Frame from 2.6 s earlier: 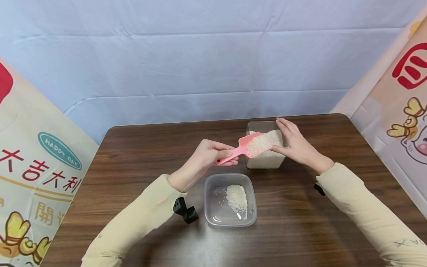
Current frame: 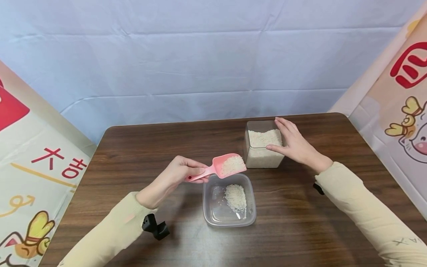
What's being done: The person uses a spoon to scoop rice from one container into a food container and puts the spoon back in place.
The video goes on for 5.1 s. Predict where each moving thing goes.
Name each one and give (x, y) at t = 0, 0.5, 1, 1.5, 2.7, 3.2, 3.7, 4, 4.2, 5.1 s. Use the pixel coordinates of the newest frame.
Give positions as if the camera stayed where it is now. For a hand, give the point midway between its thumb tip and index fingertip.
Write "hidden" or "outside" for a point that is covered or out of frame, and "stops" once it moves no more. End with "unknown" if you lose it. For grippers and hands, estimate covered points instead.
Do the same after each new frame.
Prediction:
pink plastic scoop: (220, 168) (218, 173) (217, 177) (216, 183) (218, 193) (219, 197) (220, 199) stops
left hand: (212, 170) (209, 174) (209, 178) (209, 182) (211, 191) (212, 193) (214, 196) stops

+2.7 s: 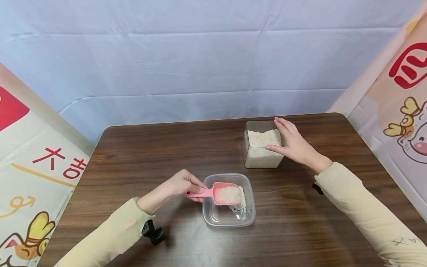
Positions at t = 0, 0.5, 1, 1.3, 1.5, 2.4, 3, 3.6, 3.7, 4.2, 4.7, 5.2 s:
pink plastic scoop: (218, 194) (218, 197) (219, 199) (220, 201) (220, 201) (220, 202) (221, 201) (221, 202) (221, 203) (220, 195) (220, 191) (220, 186)

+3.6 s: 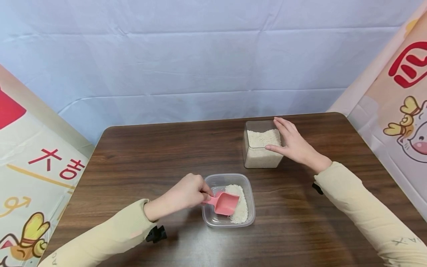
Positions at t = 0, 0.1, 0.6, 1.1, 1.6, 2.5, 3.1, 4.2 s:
pink plastic scoop: (221, 202) (221, 203) (220, 195) (220, 191) (220, 186) (223, 180) (225, 173) (228, 163)
left hand: (214, 197) (215, 197) (212, 191) (211, 189) (211, 185) (213, 180) (214, 174) (217, 165)

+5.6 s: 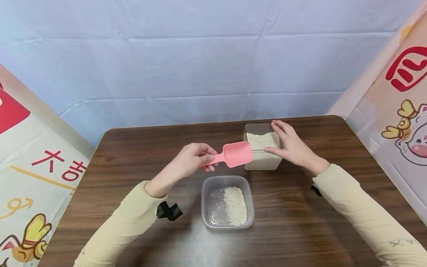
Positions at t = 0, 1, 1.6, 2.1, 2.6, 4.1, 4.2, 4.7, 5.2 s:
pink plastic scoop: (231, 156) (233, 147) (235, 140) (238, 138) (241, 137) (247, 139) (247, 139) (250, 139) (252, 139)
left hand: (221, 158) (224, 150) (227, 143) (231, 140) (234, 139) (247, 136) (248, 136) (251, 135) (252, 135)

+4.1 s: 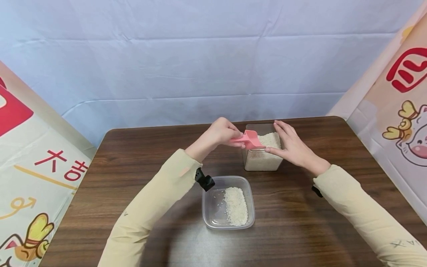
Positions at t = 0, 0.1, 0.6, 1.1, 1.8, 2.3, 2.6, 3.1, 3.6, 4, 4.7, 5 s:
pink plastic scoop: (248, 139) (248, 139) (251, 139) (252, 139) (254, 141) (254, 142) (254, 142) (254, 142) (255, 142) (256, 142) stops
left hand: (248, 136) (249, 136) (252, 136) (253, 136) (256, 136) (253, 136) (253, 137) (256, 139) (255, 141) stops

